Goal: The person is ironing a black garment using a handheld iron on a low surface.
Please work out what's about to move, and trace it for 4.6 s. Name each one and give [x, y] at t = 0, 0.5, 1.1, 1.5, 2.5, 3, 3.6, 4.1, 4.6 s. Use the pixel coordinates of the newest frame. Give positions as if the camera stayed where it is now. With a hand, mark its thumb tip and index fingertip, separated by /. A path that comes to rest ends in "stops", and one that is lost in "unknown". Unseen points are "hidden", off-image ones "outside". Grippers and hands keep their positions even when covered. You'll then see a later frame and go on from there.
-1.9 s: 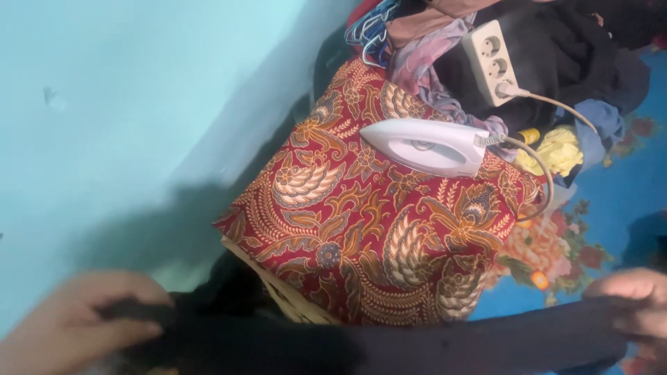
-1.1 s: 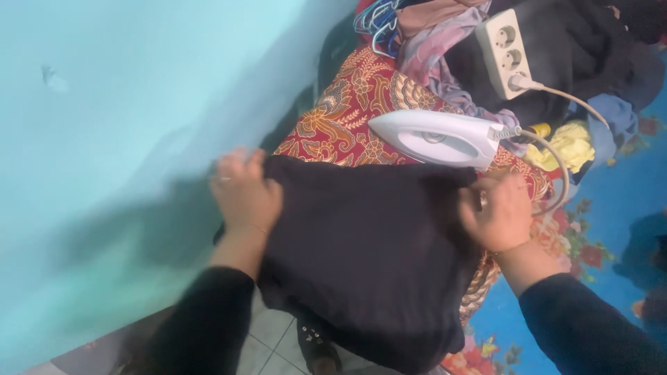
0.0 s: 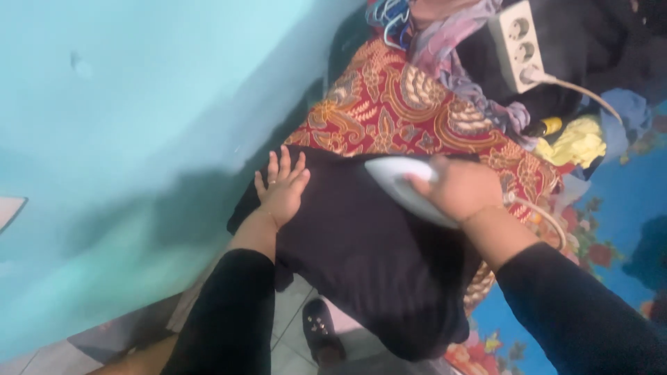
black garment: [360, 245] [359, 241] [367, 240] [364, 244] [300, 270] hidden hidden hidden hidden
white corded iron: [417, 187] [431, 232] [455, 149] [441, 109] hidden hidden hidden hidden hidden
right hand: [405, 182]/[434, 174] [421, 242]/[446, 224] [456, 145]/[485, 132] [383, 132]/[396, 118] outside [400, 238]/[382, 106] unknown

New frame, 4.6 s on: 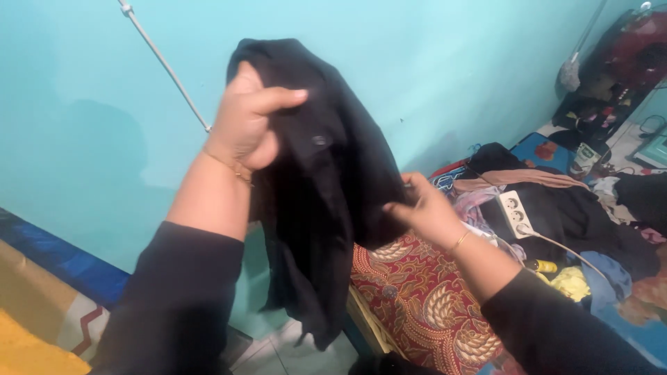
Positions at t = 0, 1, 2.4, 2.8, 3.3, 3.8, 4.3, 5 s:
black garment: [318, 187] [309, 166] [375, 219] [384, 192] [373, 248] [455, 219] [459, 307] [528, 348]
left hand: [296, 95]/[298, 58] [198, 84]/[237, 71] [354, 220]/[320, 203] [319, 218]/[314, 222] [400, 201]/[417, 189] [338, 208]/[343, 197] [497, 252]/[493, 201] [315, 238]/[326, 226]
right hand: [387, 207]/[394, 181] [482, 85]/[470, 97] [433, 121]/[419, 44] [511, 77]/[511, 29] [415, 223]/[399, 202] [591, 126]/[570, 117] [489, 249]/[484, 182] outside

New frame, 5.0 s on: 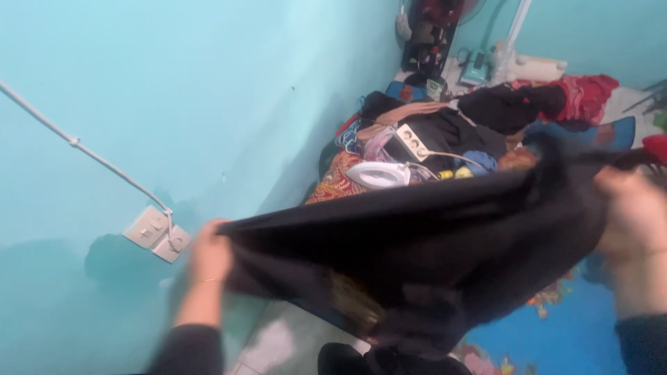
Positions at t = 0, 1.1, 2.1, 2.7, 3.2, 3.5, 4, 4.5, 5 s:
black garment: [427, 250] [377, 251] [366, 243] [370, 256] [369, 266] [359, 264] [357, 251] [366, 227] [362, 246]
white corded iron: [379, 175] [379, 175] [379, 179] [411, 230] [398, 217] [346, 214] [419, 232] [327, 240] [372, 266]
left hand: [222, 240]/[229, 224] [302, 188]/[295, 189] [306, 230]/[299, 225] [306, 222]/[301, 230] [310, 215]/[311, 217] [309, 213]/[308, 212] [302, 209]/[306, 207] stops
right hand: [602, 170]/[579, 159] [497, 227]/[503, 228] [369, 173]/[378, 158] [397, 219]/[416, 215] [385, 203]/[403, 199] [338, 200]/[355, 199] [405, 214]/[427, 218] [317, 230]/[337, 229] [363, 262]/[378, 254]

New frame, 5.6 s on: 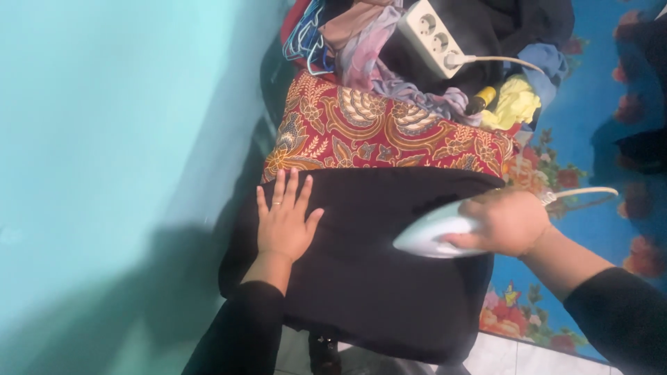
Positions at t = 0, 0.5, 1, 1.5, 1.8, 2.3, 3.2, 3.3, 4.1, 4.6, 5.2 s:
black garment: [365, 260] [368, 263] [358, 261] [385, 269] [400, 290] [358, 241] [369, 248] [367, 248] [368, 257] [354, 227] [369, 228]
white corded iron: [448, 231] [393, 177] [350, 151] [389, 125] [389, 125] [389, 125] [389, 125] [389, 125] [587, 103] [635, 198] [445, 260]
left hand: [321, 210]/[308, 176] [291, 205]/[241, 174] [292, 204]/[258, 176] [277, 222]/[270, 210] [247, 317]/[248, 285] [172, 191]/[169, 124] [286, 158]/[232, 132] [291, 163]/[236, 132] [452, 200]/[441, 160] [467, 189]/[477, 147] [354, 173]/[347, 157]
right hand: [449, 234]/[465, 207] [382, 185]/[409, 168] [340, 155]/[365, 134] [454, 212]/[452, 175] [516, 238]/[515, 230] [561, 178]/[554, 168] [504, 180]/[507, 158] [499, 178]/[501, 151] [592, 120]/[623, 98] [645, 217]/[665, 209] [458, 276]/[475, 253]

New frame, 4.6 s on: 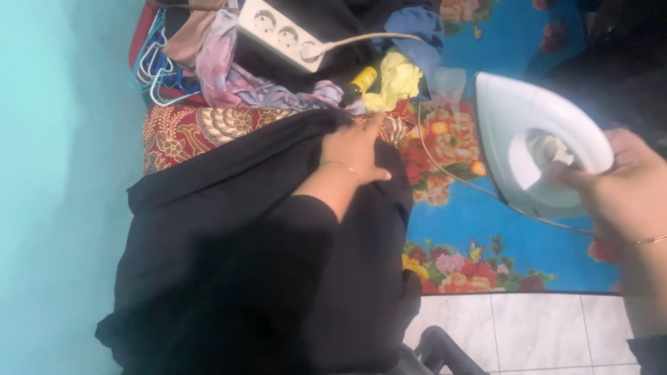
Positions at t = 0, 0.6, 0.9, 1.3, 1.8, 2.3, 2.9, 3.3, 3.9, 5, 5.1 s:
black garment: [271, 250] [269, 261] [271, 270] [267, 252] [281, 256] [297, 257] [291, 275] [269, 275] [250, 270] stops
white corded iron: [540, 146] [358, 273] [343, 251] [244, 324] [257, 337] outside [378, 317] [342, 274] [289, 276] [301, 317] [324, 292]
left hand: [381, 173]/[380, 122] [231, 207]/[217, 190] [143, 360]/[101, 368] [159, 330]/[152, 328] [156, 329]/[155, 328] [157, 325]/[157, 322] [151, 326]/[139, 324] [233, 275]/[212, 251] [200, 300]/[144, 273] [171, 333]/[130, 280] [171, 331]/[133, 277]
right hand: [551, 166]/[571, 151] [369, 292]/[387, 255] [333, 255]/[367, 230] [238, 327]/[261, 284] [252, 338]/[280, 297] outside/[261, 342] [386, 329]/[402, 287] [346, 276]/[372, 240] [291, 284]/[308, 245] [307, 330]/[317, 282] [330, 302]/[343, 259]

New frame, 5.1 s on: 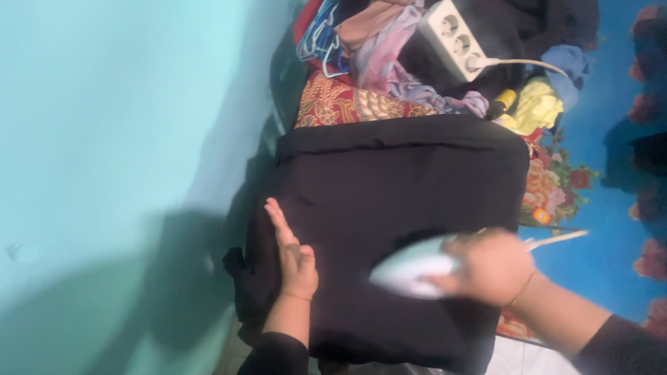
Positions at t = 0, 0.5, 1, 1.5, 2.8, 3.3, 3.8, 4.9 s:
black garment: [375, 229] [378, 236] [387, 236] [369, 258] [372, 339] outside outside outside
white corded iron: [422, 271] [451, 231] [528, 138] [356, 132] [369, 103] stops
left hand: [305, 253]/[267, 205] [350, 154]/[335, 111] [357, 163]/[356, 153] [348, 196]/[333, 170] outside/[136, 358] unknown
right hand: [429, 280]/[443, 248] [465, 236]/[480, 208] [537, 130]/[575, 121] [364, 145]/[354, 107] [549, 128]/[556, 91] unknown

